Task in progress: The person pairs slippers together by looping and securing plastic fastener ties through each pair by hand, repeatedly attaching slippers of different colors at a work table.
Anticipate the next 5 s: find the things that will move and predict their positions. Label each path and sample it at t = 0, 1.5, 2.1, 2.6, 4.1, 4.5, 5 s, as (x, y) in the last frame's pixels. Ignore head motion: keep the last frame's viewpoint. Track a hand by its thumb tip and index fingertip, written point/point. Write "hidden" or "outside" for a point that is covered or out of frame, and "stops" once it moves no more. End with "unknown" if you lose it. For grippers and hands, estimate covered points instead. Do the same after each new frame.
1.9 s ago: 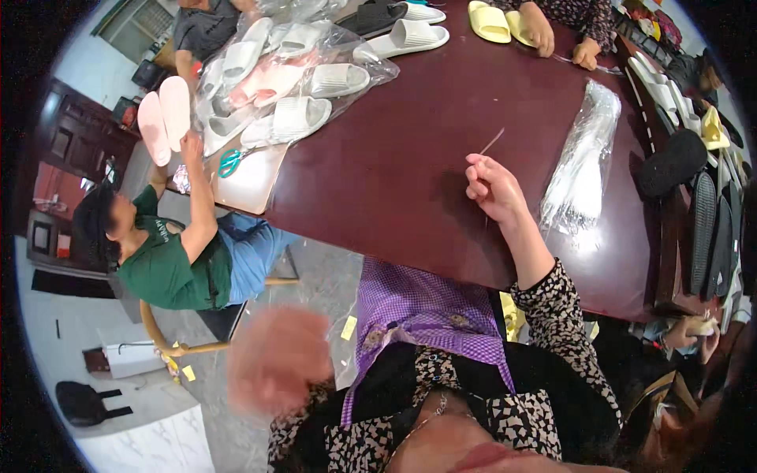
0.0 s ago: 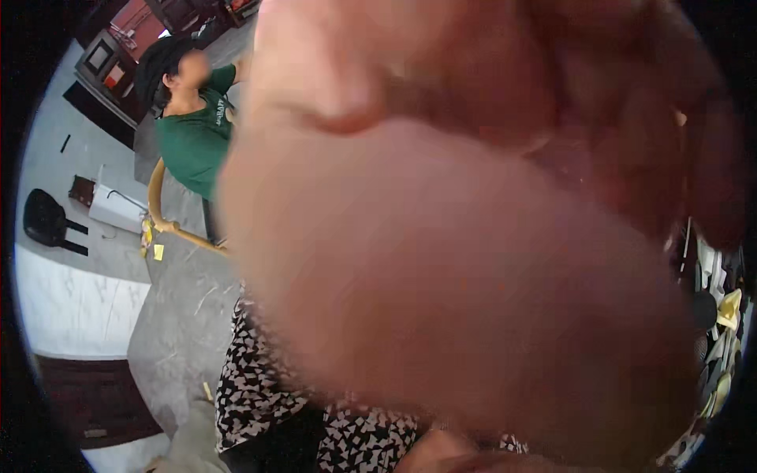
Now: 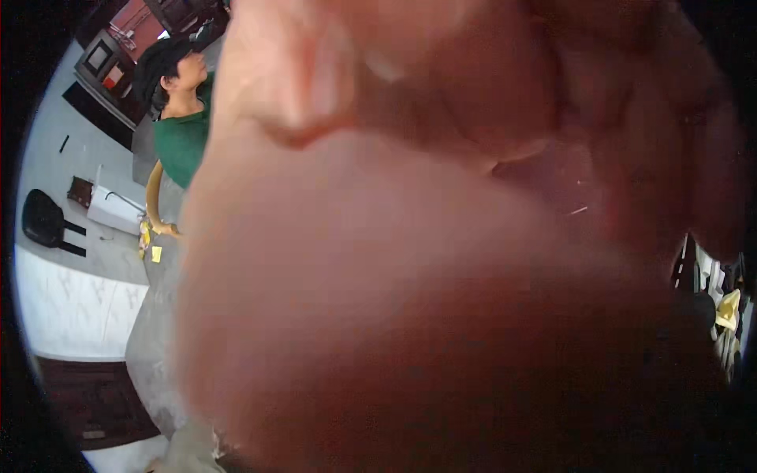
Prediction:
thin clear plastic fastener tie: hidden (533, 242) (516, 262) (519, 261) (531, 240) (559, 236) (554, 231)
left hand: (510, 178)/(552, 38) (484, 268)/(490, 271) (444, 248)/(444, 247) (415, 223)/(415, 222) (408, 197)/(411, 194) (401, 195)/(402, 187) (458, 184)/(460, 175)
right hand: (544, 225)/(539, 222) (540, 234)/(536, 230) (550, 240)/(543, 239) (551, 239)/(545, 239) (557, 234)/(550, 231) (559, 236)/(554, 234) (555, 231)/(551, 229)

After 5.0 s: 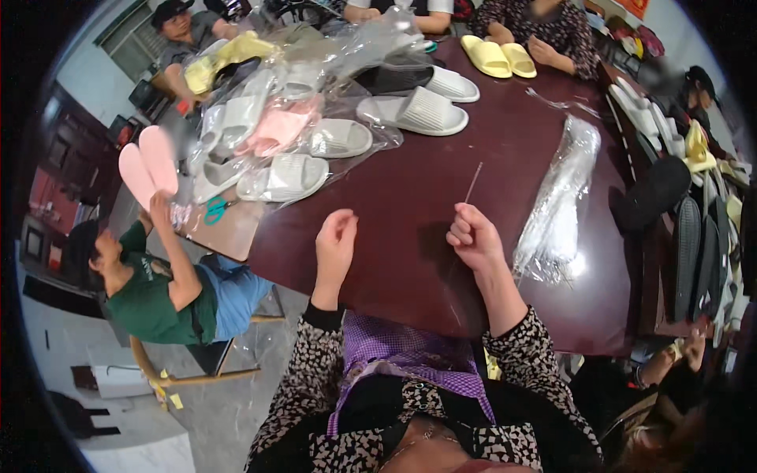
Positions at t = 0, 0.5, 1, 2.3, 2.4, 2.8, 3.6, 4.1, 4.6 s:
light gray ribbed slipper: (415, 112) (419, 114) (457, 168) (413, 224) (413, 224) (411, 223) (456, 242) (629, 202) (658, 231)
light gray ribbed slipper: (447, 84) (447, 84) (447, 84) (463, 187) (463, 188) (460, 184) (501, 197) (662, 200) (686, 244)
pink slipper: (160, 161) (160, 161) (160, 161) (160, 161) (160, 161) (160, 161) (285, 205) (333, 224) (356, 228)
pink slipper: (137, 176) (137, 176) (137, 176) (137, 176) (137, 176) (137, 176) (288, 252) (332, 267) (363, 268)
thin clear plastic fastener tie: (465, 207) (466, 203) (519, 225) hidden hidden hidden hidden hidden hidden
left hand: (352, 221)/(351, 212) (420, 117)/(416, 110) (439, 166)/(436, 169) (412, 217)/(404, 206) (412, 217)/(403, 206) (410, 222)/(405, 207) (269, 231)/(267, 221) (313, 228)/(326, 217) (338, 237)/(351, 222)
right hand: (466, 206)/(461, 207) (465, 205)/(460, 205) (537, 188)/(531, 186) (490, 223)/(487, 222) (486, 231)/(485, 228) (470, 231)/(477, 221) (501, 239)/(509, 235) (646, 240)/(650, 239) (669, 266)/(670, 267)

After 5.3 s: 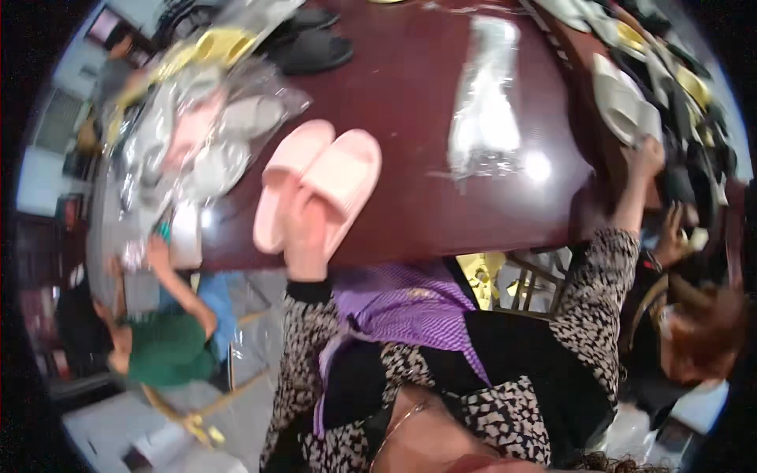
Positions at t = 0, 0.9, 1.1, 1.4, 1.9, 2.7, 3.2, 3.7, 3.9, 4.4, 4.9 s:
light gray ribbed slipper: (616, 102) (605, 90) stops
light gray ribbed slipper: (645, 118) (627, 111) stops
pink slipper: (290, 177) (299, 180) (309, 195) (306, 202) (306, 202) (304, 195) (302, 194) (321, 203) (339, 206) (338, 209) (340, 213)
pink slipper: (341, 187) (353, 191) (369, 189) (354, 193) (354, 193) (365, 189) (363, 185) (378, 194) (398, 192) stops
thin clear plastic fastener tie: hidden (386, 181) (407, 156) (375, 200) (406, 238) (389, 163) (379, 125) (394, 107) (386, 107) (331, 122) (332, 135)
left hand: (305, 187)/(296, 167) (316, 220)/(303, 214) (333, 234)/(323, 226) (370, 236)/(374, 232) (366, 266)/(364, 259) (351, 210)/(347, 214) (338, 203)/(336, 206) (354, 197)/(352, 196) (364, 196)/(364, 194) (358, 198)/(357, 191) (353, 200)/(349, 194)
right hand: (647, 131)/(644, 133) (395, 184)/(386, 175) (403, 173)/(395, 170) (384, 161)/(377, 161) (416, 207)/(418, 205) (412, 173)/(410, 161) (392, 124)/(396, 119) (393, 110)/(400, 110) (386, 99)/(382, 104) (338, 125)/(339, 130) (343, 140)/(344, 141)

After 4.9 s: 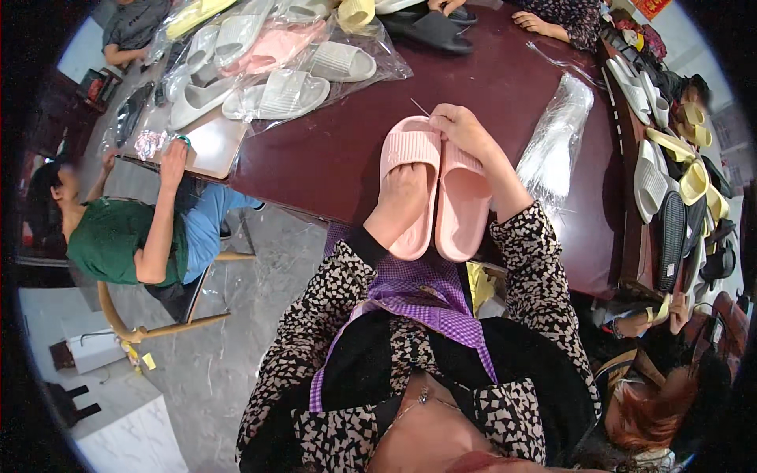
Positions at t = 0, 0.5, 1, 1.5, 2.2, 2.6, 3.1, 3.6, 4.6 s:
thin clear plastic fastener tie: (426, 111) (421, 115) (423, 114) (417, 116) (456, 102) (460, 100) (471, 102) (459, 113) (452, 120)
left hand: (421, 177)/(419, 170) (420, 180)/(418, 178) (404, 193)/(404, 187) (420, 173)/(427, 150) (430, 186)/(432, 176) (448, 113)/(450, 105) (454, 112)/(456, 114) (451, 105)/(454, 107) (444, 111)/(446, 112)
right hand: (431, 120)/(429, 122) (431, 120)/(430, 123) (433, 120)/(432, 122) (427, 122)/(427, 125) (458, 113)/(454, 120) (467, 110)/(461, 113) (477, 113)/(469, 111) (468, 125)/(465, 124) (463, 130)/(460, 130)

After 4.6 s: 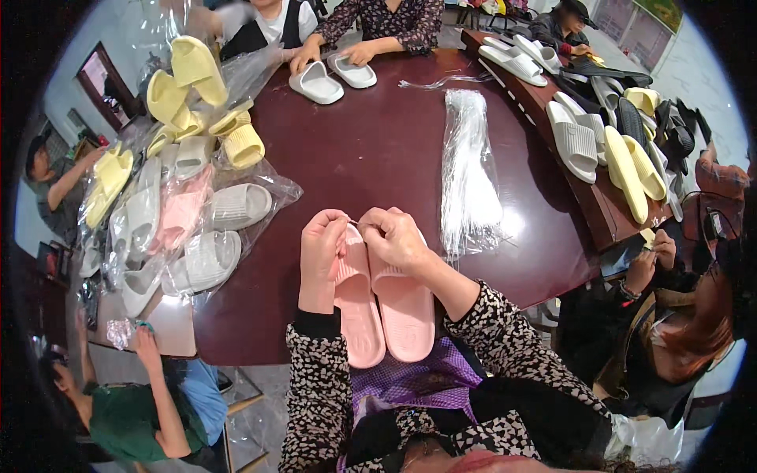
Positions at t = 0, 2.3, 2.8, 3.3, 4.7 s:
pink slipper: (356, 296) (356, 296) (356, 296) (356, 296) (617, 130)
pink slipper: (403, 293) (403, 293) (403, 293) (403, 293) (636, 119)
thin clear plastic fastener tie: (354, 222) (363, 223) (363, 219) (341, 210) hidden
left hand: (342, 217)/(345, 217) (358, 219)/(360, 220) (360, 220)/(364, 222) (316, 207)/(316, 199) (280, 202)/(288, 195)
right hand: (368, 226)/(366, 227) (371, 222)/(370, 222) (370, 221)/(368, 220) (381, 205)/(376, 197) (635, 83)/(635, 78)

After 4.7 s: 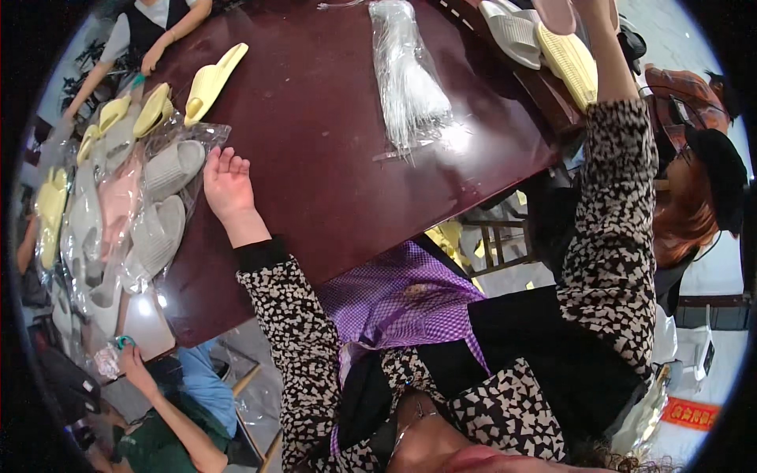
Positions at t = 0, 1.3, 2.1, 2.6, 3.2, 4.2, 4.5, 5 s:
pink slipper: (554, 14) (587, 79) stops
pink slipper: (572, 12) (604, 68) stops
thin clear plastic fastener tie: hidden (421, 226) (306, 236) (299, 234) (291, 176) (311, 145) (302, 145) (304, 118)
left hand: (210, 156)/(216, 146) (401, 228)/(408, 224) (319, 248)/(315, 242) (293, 261)/(290, 259) (238, 270)/(235, 271) (226, 289)/(223, 289) (235, 283)/(228, 282) (228, 162)/(218, 156)
right hand: outside (440, 222)/(439, 222) (310, 225)/(296, 224) (290, 174)/(279, 180) (321, 107)/(309, 114) (326, 104)/(313, 111) (327, 105)/(314, 111) (317, 107)/(304, 105)

